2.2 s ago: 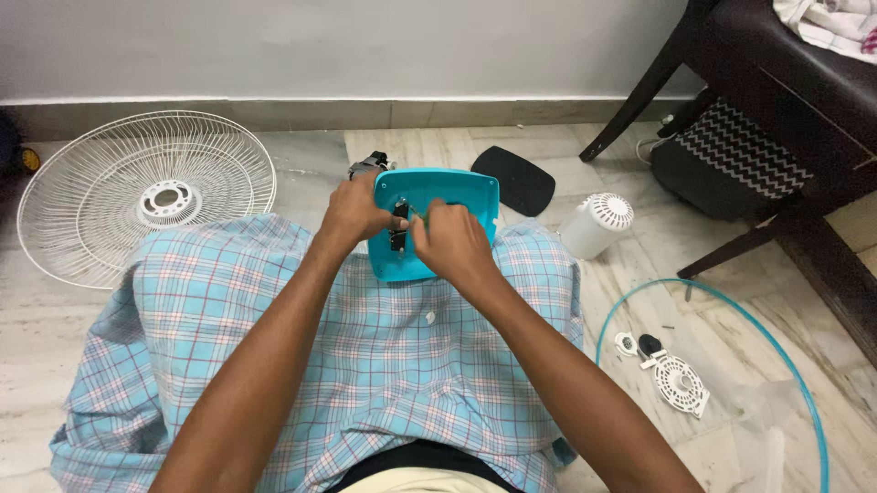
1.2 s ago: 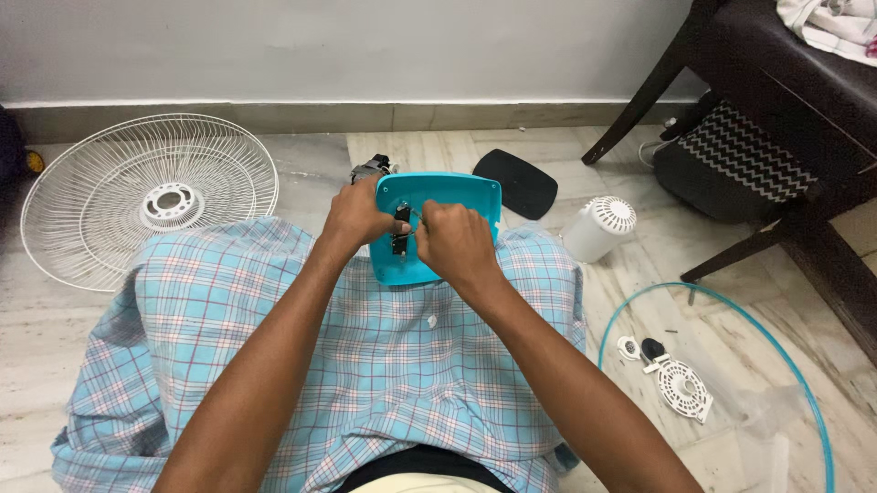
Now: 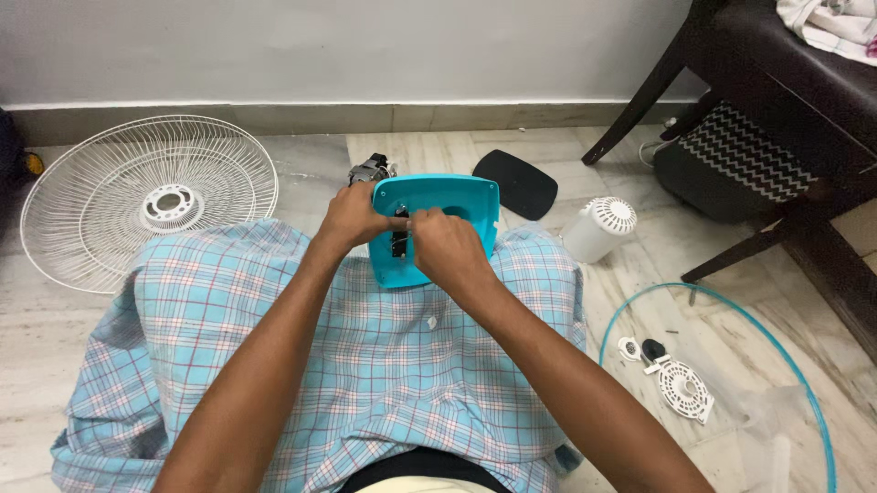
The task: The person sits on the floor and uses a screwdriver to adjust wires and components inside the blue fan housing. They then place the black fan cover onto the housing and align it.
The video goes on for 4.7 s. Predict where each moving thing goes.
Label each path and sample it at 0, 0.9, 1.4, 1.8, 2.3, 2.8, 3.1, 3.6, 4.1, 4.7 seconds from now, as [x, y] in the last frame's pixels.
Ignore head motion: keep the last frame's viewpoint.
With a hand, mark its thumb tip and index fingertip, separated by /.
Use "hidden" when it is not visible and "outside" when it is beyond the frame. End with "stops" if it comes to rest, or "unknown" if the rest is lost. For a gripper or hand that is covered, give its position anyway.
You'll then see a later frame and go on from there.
right hand: [421, 231]/[425, 229] [422, 250]/[426, 236] [431, 247]/[428, 239] [421, 222]/[421, 240] [431, 239]/[431, 233] [420, 221]/[420, 241] [426, 234]/[432, 230] [419, 228]/[431, 244] [421, 238]/[431, 235] [426, 237]/[436, 243]

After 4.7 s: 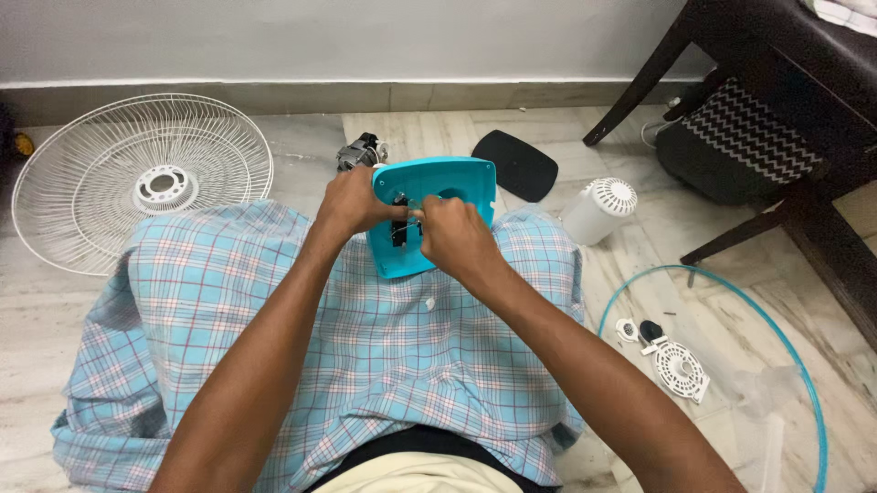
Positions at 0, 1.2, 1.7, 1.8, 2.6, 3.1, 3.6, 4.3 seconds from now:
right hand: [426, 218]/[435, 225] [416, 207]/[429, 231] [419, 213]/[429, 216] [420, 216]/[429, 214] [418, 232]/[422, 225] [416, 207]/[419, 223] [422, 214]/[431, 207] [417, 209]/[420, 219]

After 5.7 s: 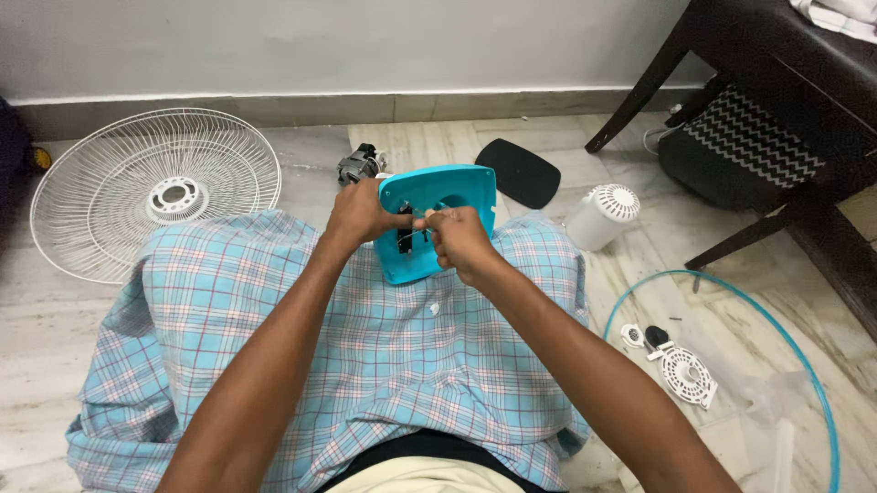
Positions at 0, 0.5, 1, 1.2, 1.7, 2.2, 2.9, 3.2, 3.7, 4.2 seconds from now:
small green-handled screwdriver: [426, 225] [425, 223] [425, 221] [424, 225] hidden hidden [423, 224] [440, 246] [449, 254] [442, 244]
left hand: [417, 225]/[394, 205] [413, 225]/[396, 202] [412, 224]/[394, 206] [413, 225]/[394, 204] [413, 225]/[394, 203] [413, 224]/[396, 206] [416, 226]/[395, 202] [410, 237]/[377, 206] [414, 232]/[401, 227] [400, 221]/[384, 220]
right hand: [427, 213]/[418, 227] [438, 232]/[433, 222] [425, 218]/[424, 222] [424, 211]/[417, 226] [437, 231]/[436, 224] [419, 215]/[424, 230] [420, 222]/[424, 231] [435, 247]/[431, 256] [443, 257]/[443, 262] [425, 248]/[433, 240]

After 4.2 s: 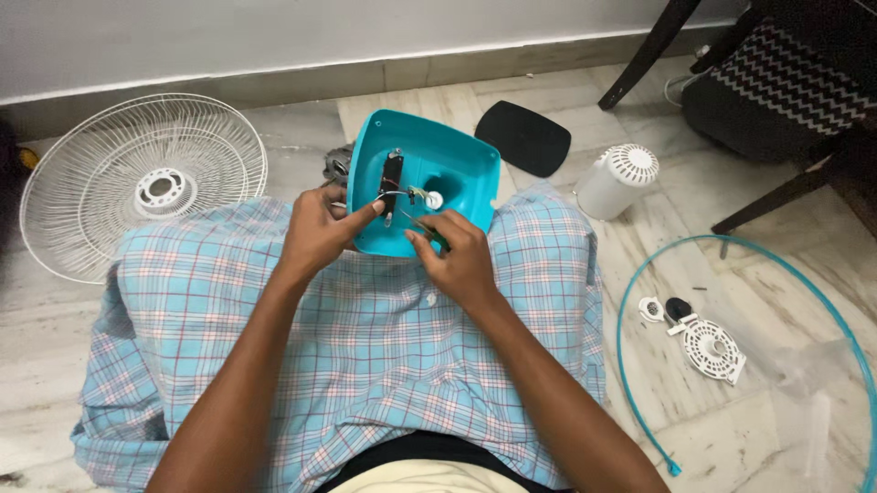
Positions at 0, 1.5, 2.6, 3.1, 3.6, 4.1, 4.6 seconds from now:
blue fan housing with attached motor: [422, 185] [423, 210] [419, 212] [416, 226] [403, 265] [397, 244] [397, 244]
small green-handled screwdriver: [426, 230] [409, 217] [410, 221] [405, 235] [493, 240] [661, 279] [662, 311]
left hand: [379, 207]/[365, 207] [375, 239]/[359, 225] [373, 247]/[360, 225] [391, 238]/[363, 167] [430, 212]/[413, 143] [633, 280]/[635, 266] [634, 308]/[625, 291]
right hand: [407, 236]/[416, 226] [394, 221]/[400, 227] [391, 222]/[397, 228] [388, 240]/[396, 246] [479, 236]/[476, 251] [644, 279]/[641, 276] [651, 308]/[656, 306]

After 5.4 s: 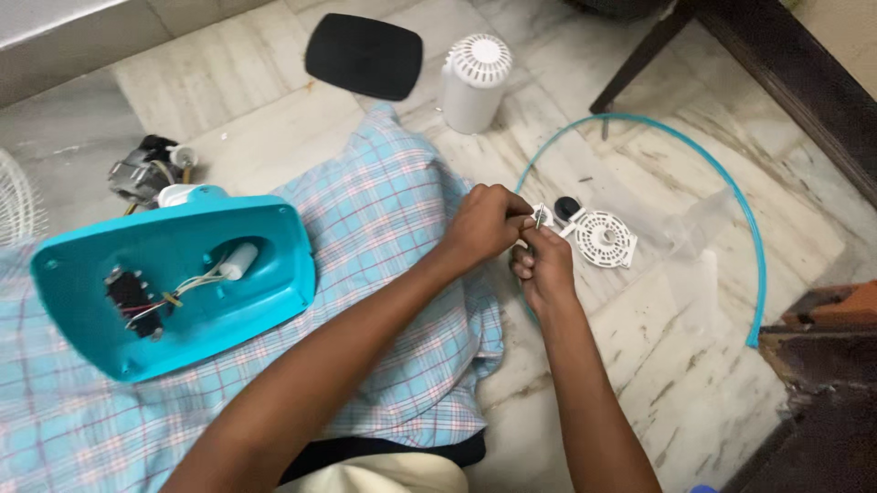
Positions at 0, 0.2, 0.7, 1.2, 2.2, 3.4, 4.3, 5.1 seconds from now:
blue fan housing with attached motor: [175, 283] [175, 283] [175, 283] [175, 283] [189, 258] [209, 188] [215, 180] [200, 191]
small green-handled screwdriver: [534, 226] [487, 212] [236, 282] [160, 312] [184, 327] [212, 251] [208, 239] [205, 254]
left hand: [527, 222]/[528, 213] [470, 215]/[478, 190] [183, 303]/[186, 270] [107, 351]/[105, 320] [151, 291]/[114, 288] [187, 218]/[153, 242] [185, 213]/[161, 220] [199, 265]/[40, 167]
right hand: [527, 226]/[525, 225] [480, 208]/[475, 210] [227, 284]/[218, 302] [133, 331]/[135, 337] [146, 339]/[142, 323] [182, 265]/[195, 253] [194, 256]/[206, 245] [196, 266]/[197, 249]

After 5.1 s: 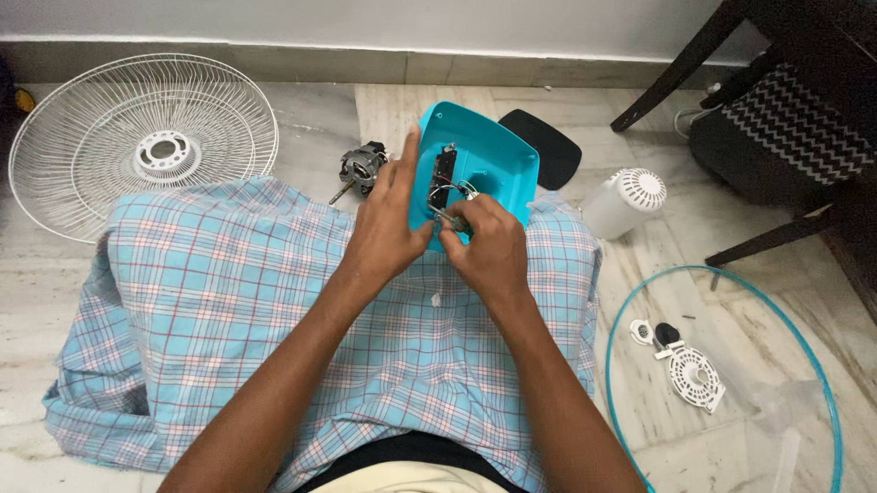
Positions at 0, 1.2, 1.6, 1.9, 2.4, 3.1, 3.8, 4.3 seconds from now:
small green-handled screwdriver: [454, 220] [449, 213] [445, 212] [448, 214] [482, 234] [474, 229] [455, 222] [450, 222]
left hand: [434, 228]/[410, 130] [439, 227]/[444, 200] [433, 229]/[435, 205] [430, 228]/[437, 205] [437, 230]/[434, 212] stops
right hand: [443, 226]/[450, 215] [444, 220]/[450, 222] [441, 218]/[446, 226] [436, 220]/[444, 222] [474, 241]/[472, 224] [468, 231]/[463, 220] [462, 230]/[457, 227] [455, 219]/[464, 220]

